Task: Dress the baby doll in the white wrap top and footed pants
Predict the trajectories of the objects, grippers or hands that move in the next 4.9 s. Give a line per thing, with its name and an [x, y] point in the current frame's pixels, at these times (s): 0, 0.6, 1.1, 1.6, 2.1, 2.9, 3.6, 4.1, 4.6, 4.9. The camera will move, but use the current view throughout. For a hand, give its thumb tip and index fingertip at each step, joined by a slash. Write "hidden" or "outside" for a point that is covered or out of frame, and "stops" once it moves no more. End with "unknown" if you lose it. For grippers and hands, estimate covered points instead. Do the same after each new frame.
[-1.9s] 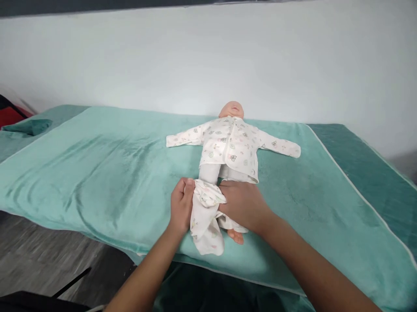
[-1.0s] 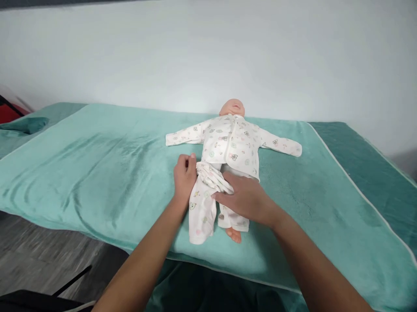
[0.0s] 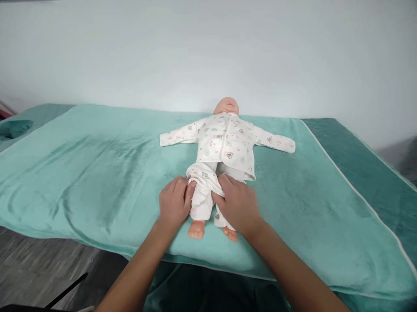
white patterned baby pants: [208, 191] [217, 195] [217, 195] [217, 195] [217, 195] [217, 195] [217, 195] [217, 196] [217, 199] [218, 190]
left hand: [191, 181]/[189, 188] [215, 165]/[216, 158] [194, 128]/[193, 138] [166, 150]/[163, 150] [198, 161]/[200, 163] [197, 159]/[194, 166] [197, 160]/[194, 167] [198, 163]/[195, 163] [196, 181]/[194, 180] [197, 163]/[193, 164]
right hand: [215, 188]/[218, 189] [228, 163]/[228, 160] [271, 142]/[272, 150] [297, 167]/[297, 171] [253, 141]/[250, 131] [244, 165]/[242, 167] [243, 178]/[244, 181] [247, 177]/[247, 179] [243, 191]/[250, 190] [247, 172]/[251, 179]

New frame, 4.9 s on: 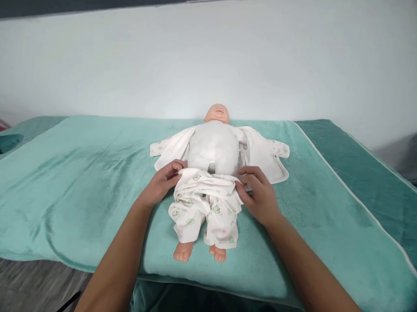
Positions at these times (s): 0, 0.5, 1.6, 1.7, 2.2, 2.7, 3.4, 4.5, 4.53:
white patterned baby pants: [207, 203] [205, 191] [205, 194] [206, 194] [209, 195] [210, 196] [211, 199] [206, 189] [206, 189]
left hand: [184, 174]/[181, 175] [180, 159]/[176, 160] [195, 178]/[195, 168] [195, 177]/[195, 167] [192, 175]/[193, 166] [181, 172]/[180, 169] [190, 171]/[188, 170] [191, 141]/[189, 144] [191, 142]/[190, 145]
right hand: [237, 183]/[242, 190] [236, 154]/[242, 162] [227, 167]/[233, 169] [228, 166]/[232, 167] [235, 162]/[238, 161] [237, 161]/[241, 155] [235, 164]/[239, 155] [236, 162]/[234, 160] [236, 162]/[234, 160]

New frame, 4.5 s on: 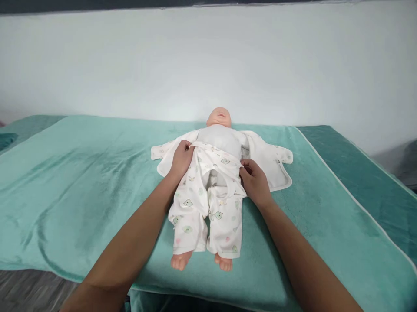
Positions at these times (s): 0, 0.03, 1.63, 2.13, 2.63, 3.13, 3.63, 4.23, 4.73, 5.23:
left hand: [194, 145]/[192, 148] [194, 146]/[193, 149] [200, 150]/[202, 155] [200, 146]/[206, 149] [194, 144]/[199, 144] [195, 143]/[200, 146] [199, 148]/[204, 150] [197, 145]/[202, 151] [193, 148]/[192, 149] [196, 137]/[196, 141]
right hand: [240, 168]/[238, 165] [240, 168]/[238, 165] [235, 165]/[233, 163] [234, 157]/[244, 162] [233, 160]/[236, 154] [237, 159]/[236, 156] [232, 158]/[233, 157] [230, 160]/[229, 156] [238, 154]/[239, 154] [239, 147]/[238, 148]

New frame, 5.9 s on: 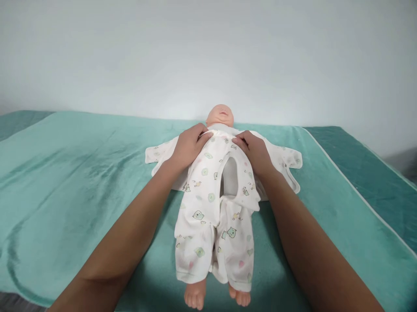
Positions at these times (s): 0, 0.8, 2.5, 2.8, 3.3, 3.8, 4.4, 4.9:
white patterned baby pants: [218, 205] [217, 203] [217, 196] [219, 196] [217, 197] [218, 197] [216, 198] [222, 197]
left hand: [209, 133]/[207, 137] [209, 130]/[203, 135] [193, 154]/[195, 147] [204, 157]/[200, 155] [202, 155]/[207, 154] [203, 156]/[205, 154] [205, 163]/[205, 158] [205, 171]/[207, 163]
right hand: [235, 138]/[237, 144] [227, 129]/[232, 136] [238, 159]/[239, 160] [242, 155]/[247, 156] [243, 155]/[245, 154] [245, 153]/[244, 155] [238, 160]/[237, 155] [240, 156]/[242, 150]

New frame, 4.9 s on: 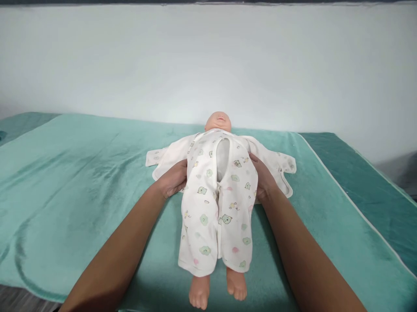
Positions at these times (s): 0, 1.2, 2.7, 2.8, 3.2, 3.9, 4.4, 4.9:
white patterned baby pants: [218, 198] [211, 205] [213, 206] [214, 205] [214, 205] [213, 208] stops
right hand: [236, 160]/[238, 154] [233, 162]/[231, 158] [234, 159]/[232, 159] [235, 160]/[232, 158] [240, 159]/[235, 159] [229, 140]/[230, 141] [226, 135]/[230, 139] [224, 139]/[216, 135]

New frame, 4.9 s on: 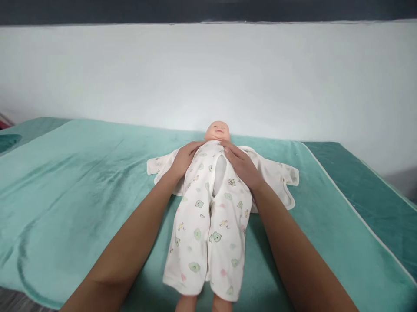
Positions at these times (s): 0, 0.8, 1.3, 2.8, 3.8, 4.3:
white patterned baby pants: [210, 215] [212, 204] [211, 208] [215, 210] [213, 227] [212, 216]
left hand: [200, 148]/[207, 145] [172, 276]/[180, 254] [160, 303]/[165, 304] outside [203, 143]/[205, 145] [198, 145]/[196, 149]
right hand: [225, 148]/[218, 143] [204, 300]/[189, 284] outside outside [225, 145]/[227, 144] [219, 143]/[225, 146]

